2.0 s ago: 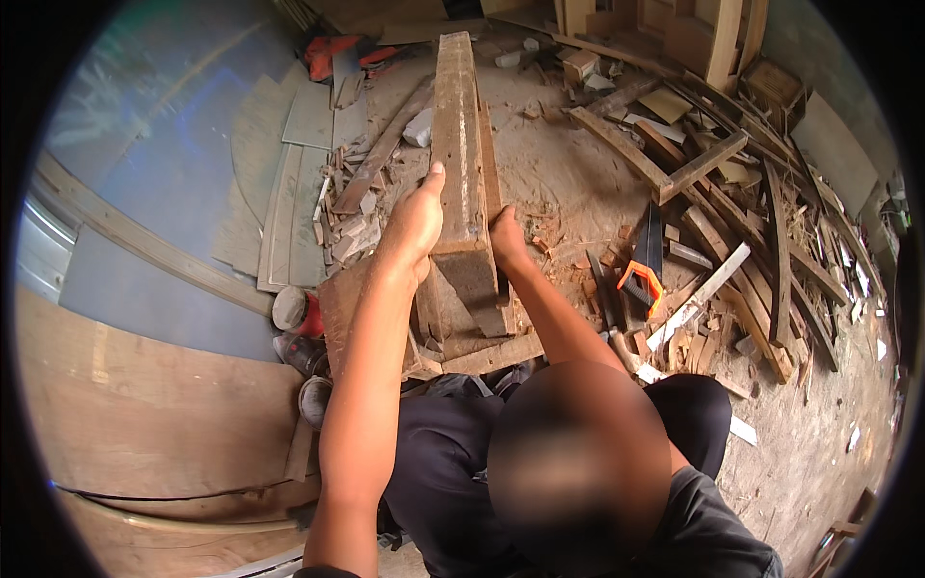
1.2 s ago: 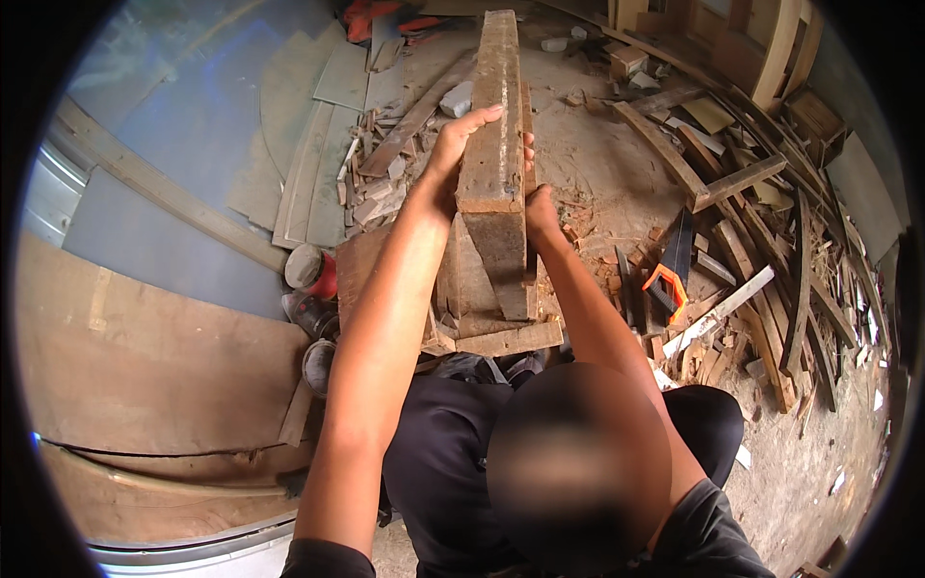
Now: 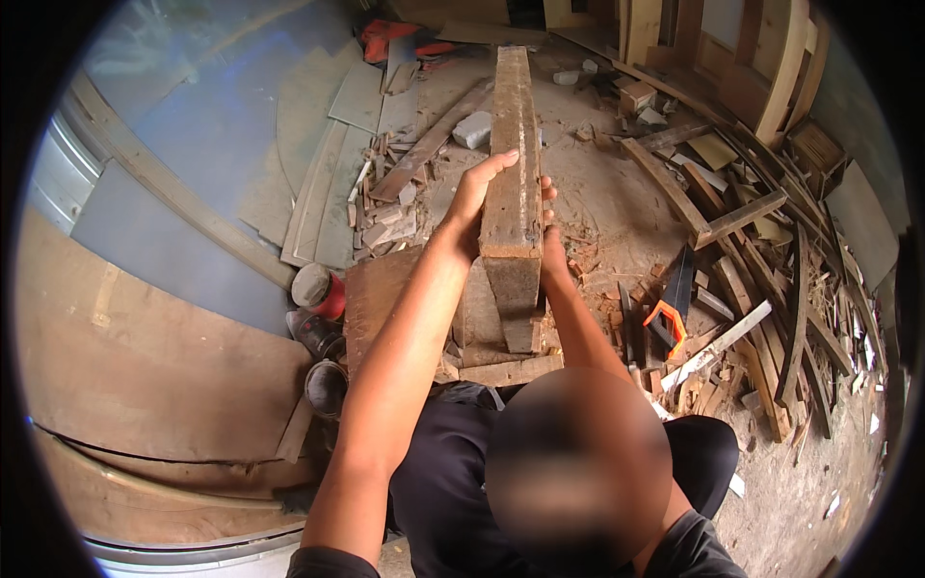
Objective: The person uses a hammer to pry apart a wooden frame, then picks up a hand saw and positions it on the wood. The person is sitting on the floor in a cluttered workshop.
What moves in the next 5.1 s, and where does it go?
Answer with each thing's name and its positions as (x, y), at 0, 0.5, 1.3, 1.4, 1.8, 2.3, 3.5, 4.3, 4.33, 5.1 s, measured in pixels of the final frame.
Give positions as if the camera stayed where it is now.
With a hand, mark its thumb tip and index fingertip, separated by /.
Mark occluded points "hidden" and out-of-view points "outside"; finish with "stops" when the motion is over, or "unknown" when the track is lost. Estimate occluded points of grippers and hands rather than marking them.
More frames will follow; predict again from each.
rectangular wooden frame with middle slat: (515, 202) (499, 199) (566, 208) (560, 210) (562, 205) (464, 216) (543, 233) (534, 206) (537, 203) (509, 168)
left hand: (513, 149)/(539, 167) (494, 149)/(523, 165) (507, 222)/(491, 233) (486, 224)/(470, 235) (458, 214)/(452, 228) (378, 199)/(379, 198) (414, 213)/(428, 213) (436, 197)/(442, 205) (436, 187)/(441, 194) (388, 119)/(392, 120)
right hand: (513, 234)/(536, 233) (503, 235)/(533, 231) (536, 152)/(579, 135) (554, 155)/(590, 139) (548, 152)/(590, 136) (524, 261)/(539, 256) (635, 318)/(656, 317) (642, 280)/(656, 277) (636, 283)/(649, 281) (533, 284)/(548, 286)

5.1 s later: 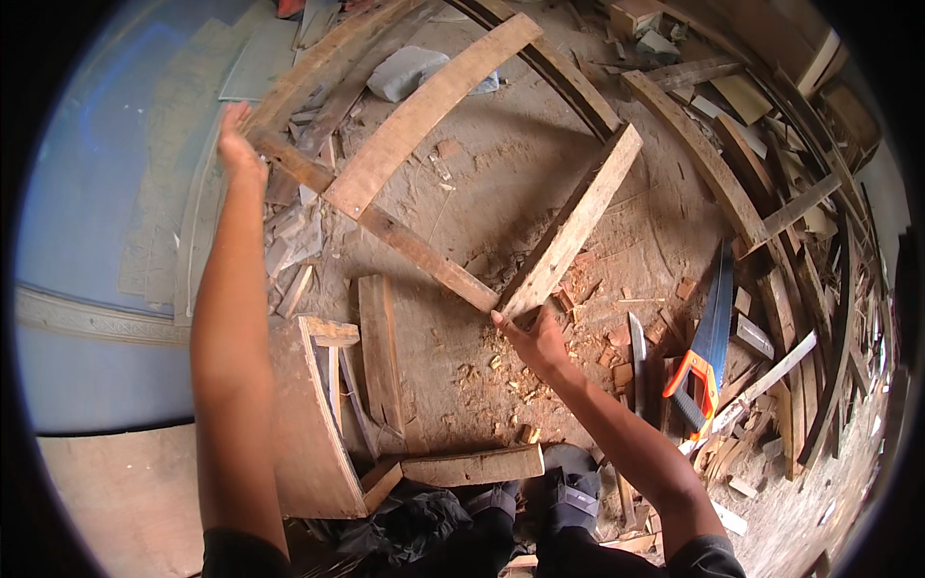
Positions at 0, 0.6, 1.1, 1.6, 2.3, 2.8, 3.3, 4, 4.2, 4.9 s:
rectangular wooden frame with middle slat: (441, 130) (439, 143) (428, 146) (433, 141) (449, 144) (449, 173) stops
open wooden frame of joined beams: (737, 195) (737, 195) (737, 195) (714, 188) (708, 177) (598, 212) (581, 258) (575, 239) (584, 235) (679, 238)
left hand: (227, 105)/(244, 98) (471, 267)/(448, 253) (489, 285)/(452, 256) (455, 287)/(425, 255) (539, 286)/(507, 271) (504, 236)/(535, 240) (560, 249)/(561, 258) (488, 282)/(485, 279) (482, 297)/(476, 287) (535, 323)/(507, 274)
right hand: (497, 320)/(520, 317) (482, 299)/(489, 291) (673, 208)/(701, 180) (704, 223)/(730, 197) (699, 214)/(727, 207) (585, 266)/(618, 248) (682, 275)/(707, 276) (561, 289)/(612, 260) (581, 293)/(614, 264) (717, 330)/(730, 273)

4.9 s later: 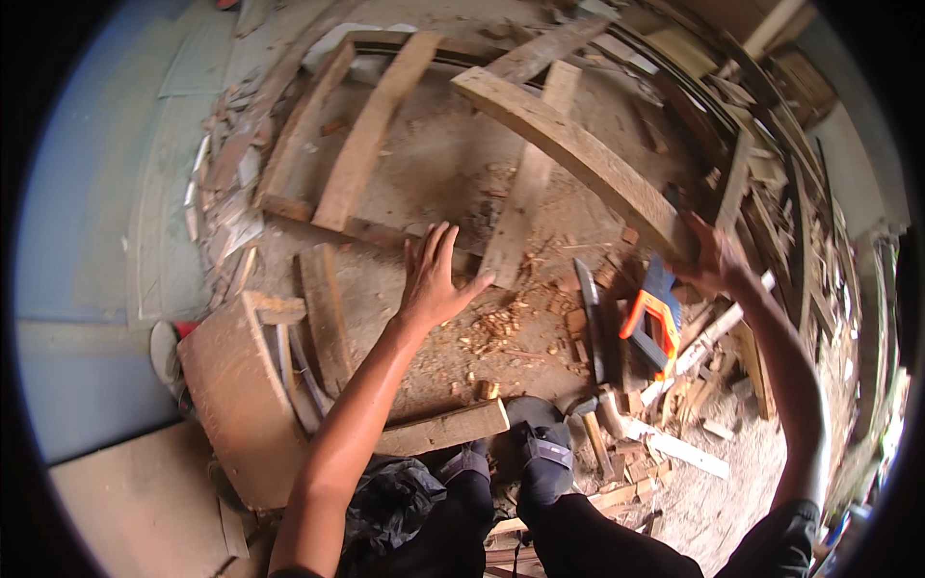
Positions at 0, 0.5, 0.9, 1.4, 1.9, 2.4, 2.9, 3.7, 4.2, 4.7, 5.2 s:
rectangular wooden frame with middle slat: (393, 142) (406, 129) (408, 132) (406, 140) (400, 140) (400, 170) (415, 197) (408, 199) (411, 196) (427, 204) (439, 213)
open wooden frame of joined beams: (622, 181) (651, 136) (661, 141) (678, 133) (695, 187) (679, 194) (684, 179) stops
hand saw with orange handle: (656, 301) (656, 301) (656, 301) (656, 301) (656, 301) (656, 301) (662, 294) (635, 346) (630, 367) stops
left hand: (482, 277)/(449, 231) (469, 281)/(456, 249) (478, 281)/(464, 246) (464, 296)/(457, 259) (434, 306)/(436, 269) (495, 333)/(477, 291) (539, 349)/(510, 300) (329, 255)/(312, 245) (384, 240)/(349, 240) (422, 242)/(398, 257) (437, 305)/(404, 284)
right hand: (670, 269)/(678, 214) (730, 203)/(732, 155) (605, 153)/(604, 105) (670, 138)/(654, 105) (725, 208)/(714, 174) (703, 228)/(710, 195) (616, 355)/(642, 325) (599, 426)/(616, 419) (550, 303)/(590, 282) (592, 273)/(602, 259) (618, 303)/(647, 280)

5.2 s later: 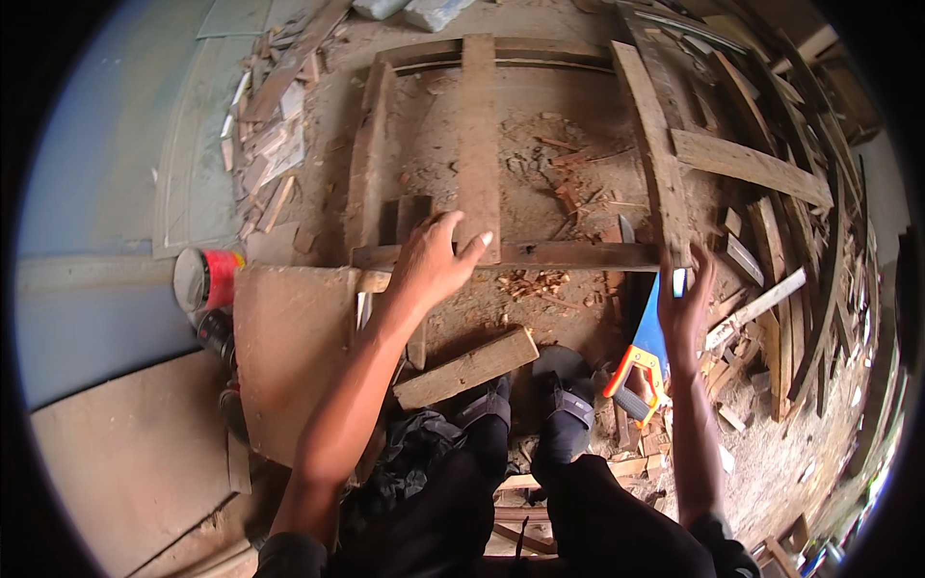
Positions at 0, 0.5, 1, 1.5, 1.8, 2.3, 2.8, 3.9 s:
small wooden stool with plywood top: (289, 354) (271, 397) (262, 401) (278, 368) stops
short wood block with pale cut end: (465, 368) (465, 368) (465, 368) (465, 368) (482, 354) (525, 366) (560, 345) (678, 554)
short brown wood block: (415, 282) (415, 282) (415, 282) (415, 282) (415, 282) (415, 282) (412, 279) (638, 182)
left hand: (484, 234)/(450, 213) (308, 290)/(293, 273) (245, 300)/(237, 285) (386, 305)/(368, 270) (484, 384)/(461, 343) (510, 392)/(488, 347) (437, 308)/(393, 295) (497, 426)/(410, 258)
right hand: (661, 261)/(691, 244) (619, 353)/(639, 333) (621, 355)/(629, 344) (621, 367)/(627, 360) (586, 377)/(593, 365) (532, 362)/(543, 331) (620, 313)/(607, 306) (814, 454)/(783, 349)

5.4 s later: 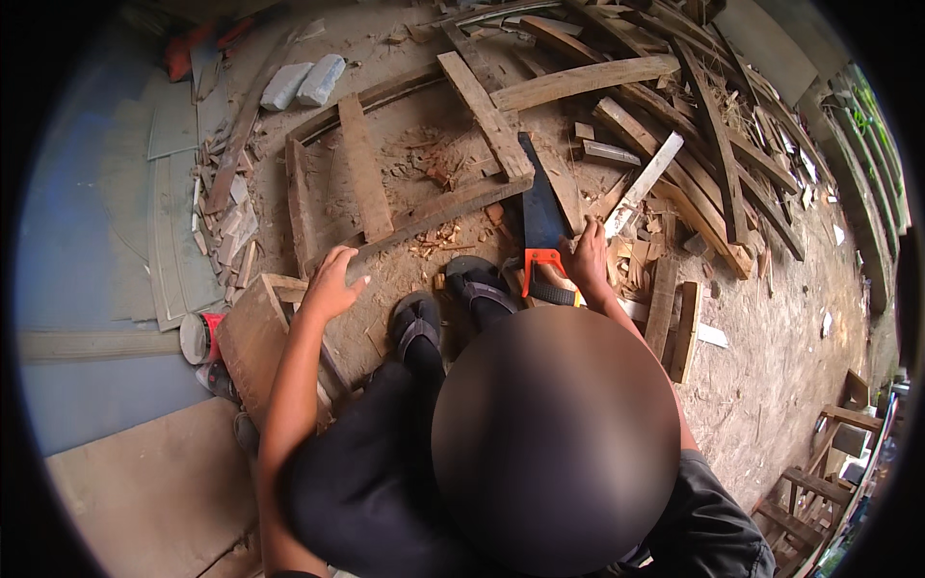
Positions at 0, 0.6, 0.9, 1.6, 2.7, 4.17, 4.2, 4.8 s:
rectangular wooden frame with middle slat: (383, 162) (381, 171) (379, 170) (380, 166) (396, 190) stops
hand saw with orange handle: (542, 224) (542, 224) (533, 215) (616, 244) (614, 240) (634, 261) (632, 262) (505, 202)
short flat wooden plank: (562, 188) (606, 174) (598, 171) stops
left hand: (365, 279)/(352, 251) (373, 255)/(355, 241) (370, 255)/(353, 240) (369, 255)/(350, 240) (423, 279)/(405, 266) (408, 306)/(404, 295) (410, 307)/(406, 295) (368, 303)/(385, 307)
right hand: (562, 240)/(587, 216) (603, 210)/(634, 194) (525, 280)/(584, 247) (638, 302)/(644, 307) (547, 262)/(565, 233) (610, 320)/(631, 300) (611, 319)/(631, 300) (526, 257)/(525, 251)

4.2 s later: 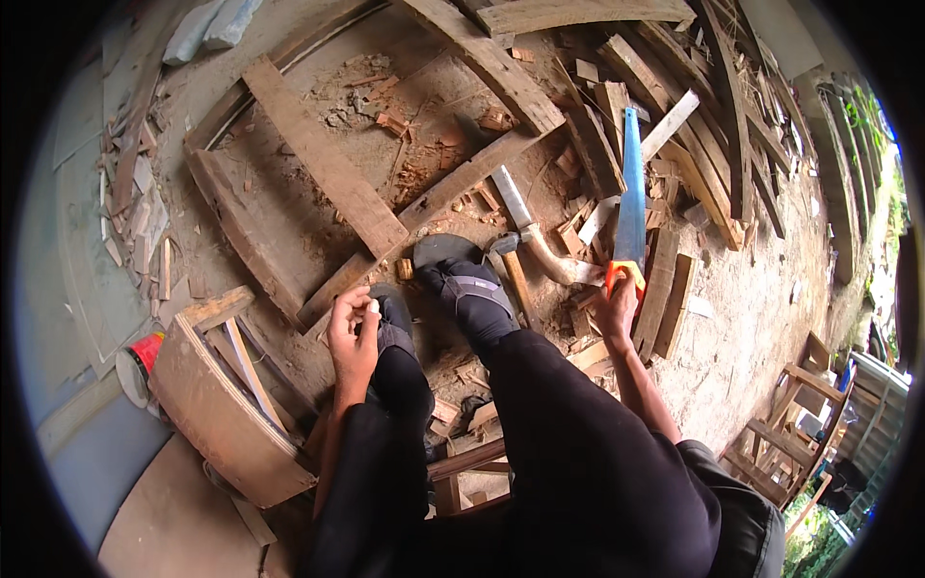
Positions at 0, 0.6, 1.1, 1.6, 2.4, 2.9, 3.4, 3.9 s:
hand saw with orange handle: (630, 227) (504, 170) (319, 265) (319, 294) (395, 259) (402, 282) (338, 321) (307, 375)
small wooden stool with plywood top: (221, 415) (221, 415) (221, 415) (221, 415) (228, 421) (126, 360) (123, 296) (123, 296)
left hand: (371, 305)/(363, 289) (317, 313)/(338, 307) (314, 348)/(326, 335) (282, 371)/(289, 358) (282, 481)/(287, 453) (173, 412)/(189, 386) (156, 343)/(162, 336) (315, 385)/(318, 370)
right hand: (602, 286)/(624, 266) (530, 244)/(525, 232) (396, 211)/(383, 217) (384, 230)/(384, 239) (454, 216)/(443, 215) (461, 235)/(451, 233) (407, 281)/(405, 285) (365, 344)/(360, 352)

